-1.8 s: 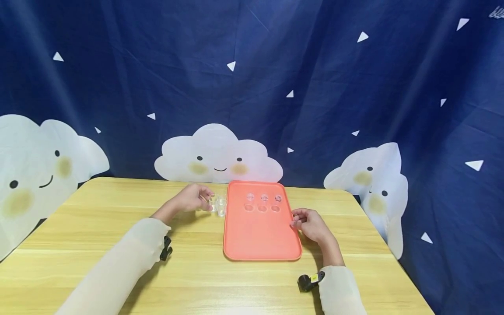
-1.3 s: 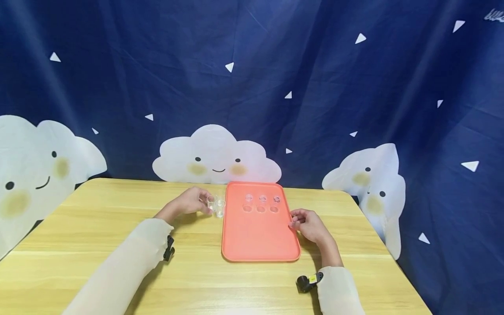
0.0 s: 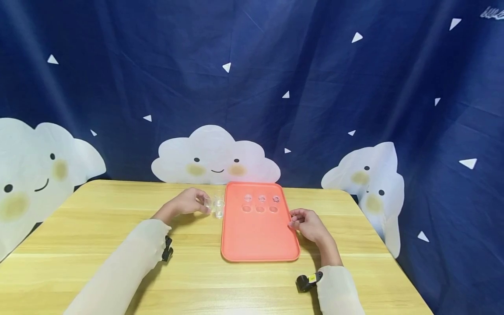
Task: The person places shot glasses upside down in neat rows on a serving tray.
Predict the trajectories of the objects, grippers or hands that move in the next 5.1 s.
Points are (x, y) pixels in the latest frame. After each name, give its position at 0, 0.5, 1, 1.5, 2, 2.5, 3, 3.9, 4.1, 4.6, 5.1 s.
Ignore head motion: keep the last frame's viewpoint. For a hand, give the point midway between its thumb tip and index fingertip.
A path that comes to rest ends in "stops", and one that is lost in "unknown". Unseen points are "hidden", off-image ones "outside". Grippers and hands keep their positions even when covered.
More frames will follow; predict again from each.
clear shot glass: (208, 206) (202, 195) (210, 180) (226, 178) (239, 180) (260, 187) (276, 187) (280, 197) (278, 198) (276, 200) (276, 206)
left hand: (207, 209) (203, 199) (209, 186) (226, 182) (241, 184) (260, 189) (272, 193) (275, 197) (275, 199) (278, 203) (278, 208)

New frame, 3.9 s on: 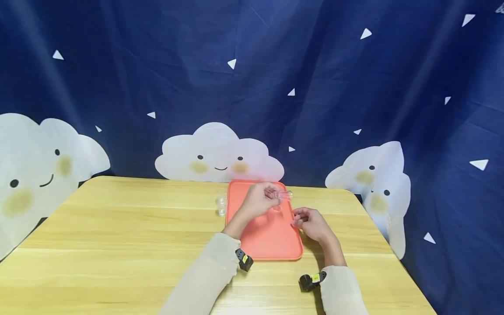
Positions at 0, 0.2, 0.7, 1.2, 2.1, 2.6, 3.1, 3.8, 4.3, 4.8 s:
clear shot glass: (283, 196) (282, 197) (280, 199) (280, 205) (281, 212) stops
left hand: (279, 196) (279, 198) (282, 202) (282, 207) (282, 212) (282, 214) (282, 215) (281, 205) (269, 186) (247, 177)

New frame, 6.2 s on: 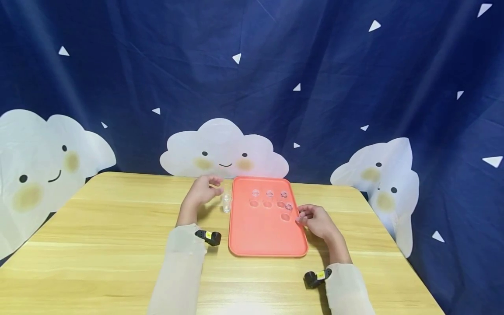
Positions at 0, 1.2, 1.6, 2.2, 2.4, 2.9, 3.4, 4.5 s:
clear shot glass: (225, 198) (224, 196) (222, 192) (218, 179) (219, 175) (227, 170) (239, 171) (253, 182)
left hand: (221, 186) (224, 194) (221, 191) (217, 179) (217, 174) (227, 170) (239, 173) (251, 183)

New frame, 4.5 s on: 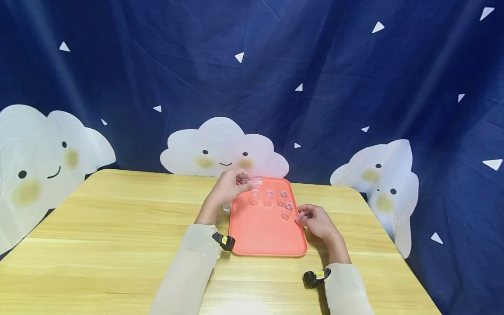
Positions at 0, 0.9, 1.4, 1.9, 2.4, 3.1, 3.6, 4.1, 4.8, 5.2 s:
clear shot glass: (254, 181) (265, 192) (268, 197) (270, 204) (271, 209) stops
left hand: (252, 183) (265, 192) (270, 198) (271, 206) (272, 210) (270, 207) (266, 198) (245, 185) (231, 191) (229, 196)

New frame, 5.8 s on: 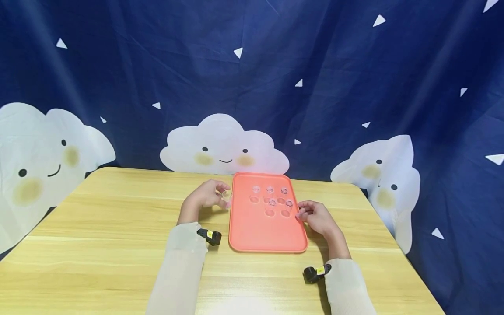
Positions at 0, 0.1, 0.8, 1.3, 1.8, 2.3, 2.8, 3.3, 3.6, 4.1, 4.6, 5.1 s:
clear shot glass: (226, 199) (226, 200) (226, 199) (230, 188) (233, 184) (240, 184) (242, 184) (245, 186) (245, 187) (249, 192) (255, 199) (256, 205)
left hand: (227, 199) (227, 200) (227, 200) (231, 190) (235, 187) (238, 187) (240, 186) (243, 189) (244, 189) (249, 195) (255, 203) (256, 206)

